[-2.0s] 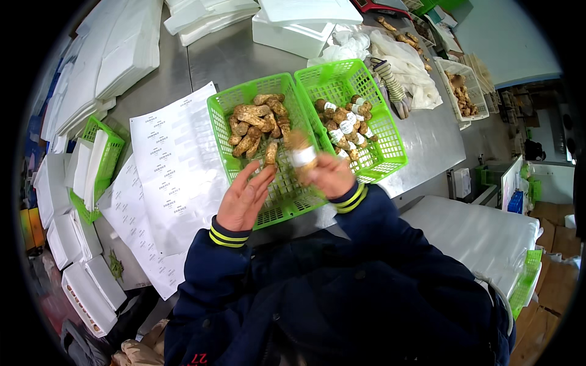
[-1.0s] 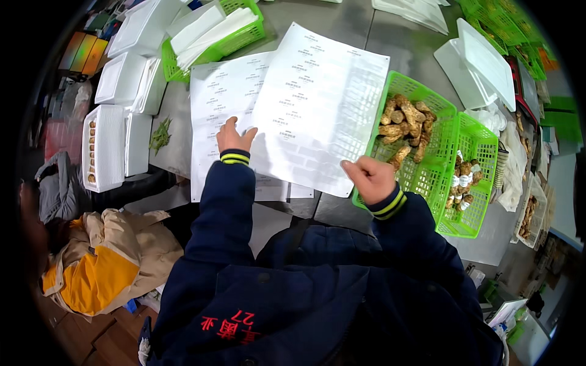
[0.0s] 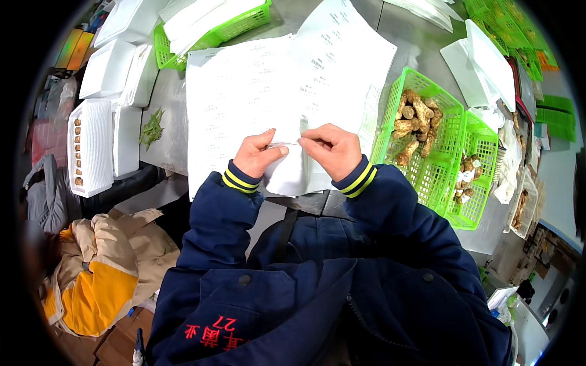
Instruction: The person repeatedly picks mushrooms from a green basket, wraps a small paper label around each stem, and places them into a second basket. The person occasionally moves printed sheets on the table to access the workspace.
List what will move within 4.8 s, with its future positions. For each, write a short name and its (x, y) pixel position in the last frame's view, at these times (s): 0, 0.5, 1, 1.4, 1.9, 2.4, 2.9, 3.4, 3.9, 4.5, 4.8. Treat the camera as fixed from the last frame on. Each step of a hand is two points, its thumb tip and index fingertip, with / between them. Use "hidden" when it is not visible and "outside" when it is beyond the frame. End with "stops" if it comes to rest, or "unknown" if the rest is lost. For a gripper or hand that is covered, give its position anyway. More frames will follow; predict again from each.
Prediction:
partly used white label sheet: (334, 91) (319, 99) (345, 53) stops
white paper label strip: (286, 145) (323, 142) (362, 140) (389, 157) (460, 158) (460, 162) (423, 156) (421, 161) (424, 163) (487, 149) (475, 144)
brown mushroom with long stem: (407, 152) (407, 152) (407, 152) (407, 152) (416, 153) (427, 155) (425, 151) (426, 156) (429, 160) (425, 166) (442, 189)
left hand: (284, 150)/(294, 140) (244, 137)/(237, 117) (325, 144)/(329, 146) (358, 149)/(358, 147) (408, 158)/(411, 156) (427, 163)/(426, 153) (420, 160)/(423, 155) (417, 155)/(423, 160) (421, 157)/(430, 163) (423, 164)/(425, 164) (436, 184)/(434, 182)
right hand: (304, 144)/(305, 138) (348, 128)/(345, 125) (354, 168)/(357, 156) (415, 167)/(418, 165) (469, 183)/(468, 183) (470, 185)/(467, 185) (440, 177)/(441, 179) (434, 173)/(434, 176) (437, 172)/(437, 173) (485, 182)/(487, 174) (452, 189)/(462, 165)

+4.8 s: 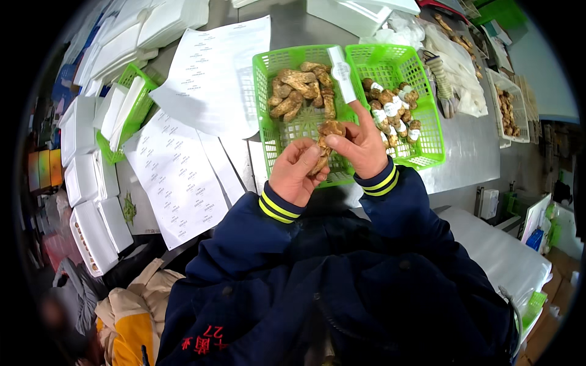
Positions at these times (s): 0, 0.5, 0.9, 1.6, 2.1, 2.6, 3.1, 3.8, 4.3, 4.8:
white paper label strip: (341, 72) (425, 133) (487, 189) (531, 213) (534, 166) (533, 132) (534, 126) (542, 117) (545, 93) (527, 47)
brown mushroom with long stem: (326, 145) (385, 188) (446, 221) (516, 214) (519, 178) (505, 118) (498, 107) (528, 114) (532, 105) (517, 59)
stubby brown mushroom: hidden hidden hidden hidden hidden hidden hidden (530, 116) (534, 104) (521, 58)
left hand: (309, 145)/(317, 142) (376, 210)/(377, 181) (436, 229)/(443, 215) (515, 216)/(517, 207) (516, 182)/(517, 174) (509, 123)/(505, 117) (500, 110)/(497, 105) (532, 116)/(529, 115) (535, 106)/(532, 103) (521, 59)/(517, 57)
right hand: (333, 138)/(351, 103) (402, 186)/(420, 161) (457, 231)/(471, 208) (521, 223)/(521, 216) (523, 183)/(528, 178) (529, 145)/(530, 143) (531, 139)/(532, 136) (541, 129)/(542, 127) (545, 104)/(544, 100) (530, 59)/(528, 55)

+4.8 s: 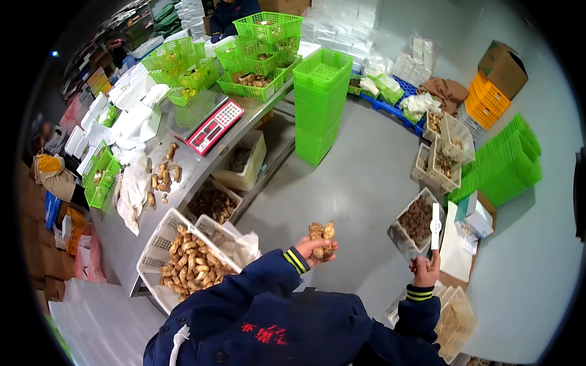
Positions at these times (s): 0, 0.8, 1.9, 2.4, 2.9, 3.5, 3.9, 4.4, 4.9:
white paper label strip: (436, 226) (377, 66) (358, 56) (364, 41) (355, 1) (184, 66) (154, 105) (155, 183) (158, 218)
brown mushroom with long stem: (316, 238) (329, 72) (141, 213) stops
stubby brown mushroom: (329, 238) (332, 71) (146, 222) stops
green plastic basket: (323, 70) (323, 70) (327, 70) (328, 58) (286, 77) (129, 230) (130, 239) (131, 234) (131, 234)
left hand: (328, 240)/(332, 237) (328, 76)/(324, 69) (306, 70)/(304, 67) (306, 60)/(304, 58) (257, 91)/(251, 89) (150, 246)/(154, 252) (144, 252)/(148, 259) (194, 229)/(197, 229) (209, 290)/(210, 293)
right hand: (420, 257)/(431, 246) (375, 84)/(382, 80) (353, 70)/(362, 66) (356, 55)/(366, 51) (343, 20)/(351, 13) (202, 90)/(197, 75) (167, 118)/(163, 108) (152, 172)/(156, 177) (152, 200)/(155, 202)

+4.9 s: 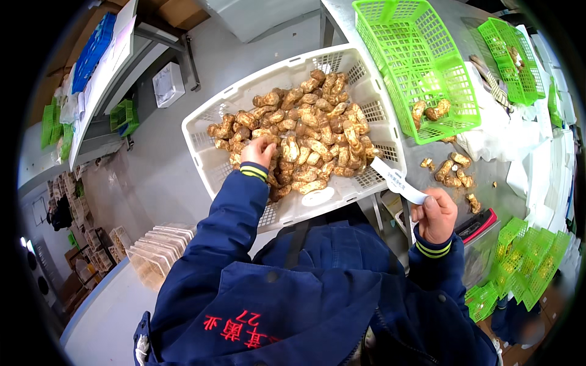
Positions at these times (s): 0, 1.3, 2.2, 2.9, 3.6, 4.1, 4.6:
white paper label strip: (396, 181) (380, 186) (360, 176) (380, 199) (360, 74) (229, 193) (113, 209)
brown-capped mushroom with pale stem: hidden (312, 119) (315, 130) (317, 136) (334, 169) (195, 202) (111, 205)
left hand: (273, 145)/(270, 142) (297, 132)/(298, 122) (293, 135)/(318, 133) (316, 154)/(301, 142) (317, 172)/(336, 163) (186, 211)/(198, 190) (108, 218)/(115, 194)
right hand: (428, 198)/(421, 197) (402, 173)/(398, 170) (395, 173)/(391, 170) (393, 183)/(390, 174) (351, 150)/(369, 108) (216, 191)/(219, 181) (116, 209)/(121, 207)

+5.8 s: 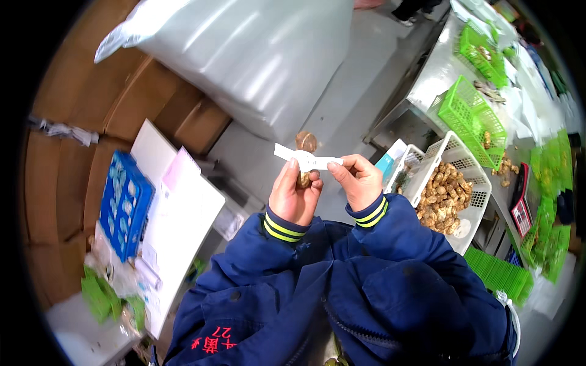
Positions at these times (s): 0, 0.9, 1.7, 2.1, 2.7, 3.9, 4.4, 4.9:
white paper label strip: (306, 160) (374, 48) (447, 26) outside outside outside (476, 11) (477, 44)
brown-capped mushroom with pale stem: (305, 159) (375, 46) (448, 26) outside outside outside (476, 11) (478, 45)
left hand: (290, 160)/(306, 156) (367, 38)/(383, 43) (446, 17)/(454, 25) outside outside outside (476, 9)/(479, 15) (476, 24)/(478, 31)
right hand: (332, 167)/(334, 165) (384, 50)/(383, 50) (454, 30)/(446, 31) outside outside/(457, 2) outside (475, 12)/(473, 12) (473, 39)/(477, 45)

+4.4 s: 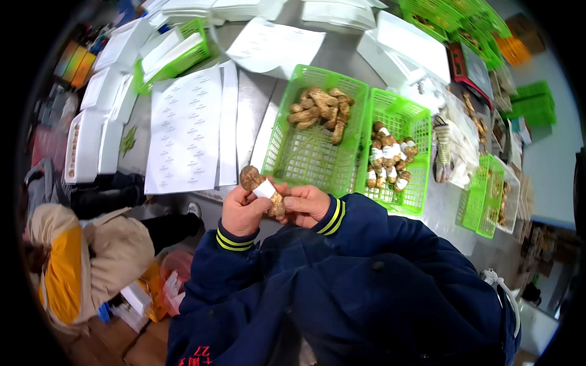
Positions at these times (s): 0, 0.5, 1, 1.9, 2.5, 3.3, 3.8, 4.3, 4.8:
partly used white label sheet: (273, 48) (273, 48) (273, 48) (273, 48) (273, 48) (202, 135) (200, 144) (196, 145) (187, 143)
white paper label strip: (265, 190) (376, 178) (375, 176) hidden hidden hidden hidden hidden hidden
brown-capped mushroom with pale stem: (263, 189) (375, 176) (374, 177) hidden hidden hidden hidden hidden hidden
full white label sheet: (184, 133) (184, 133) (184, 133) (185, 135) (178, 131) (156, 113) (141, 101) stops
white label sheet: (228, 124) (228, 124) (228, 124) (222, 114) (212, 110) (182, 91) (160, 78) stops
left hand: (268, 200)/(271, 178) (294, 172)/(300, 159) (252, 172)/(261, 168) (197, 187)/(195, 181) (209, 188)/(202, 175) (137, 136)/(156, 135) (150, 149)/(155, 140) (174, 119)/(170, 109) (182, 119)/(185, 113)
right hand: (285, 199)/(274, 200) (378, 194)/(387, 184) (379, 185)/(383, 180) (219, 174)/(224, 177) (212, 156)/(223, 154) (247, 193)/(248, 184) (227, 93)/(252, 87) (202, 106)/(204, 105) (193, 117)/(195, 118)

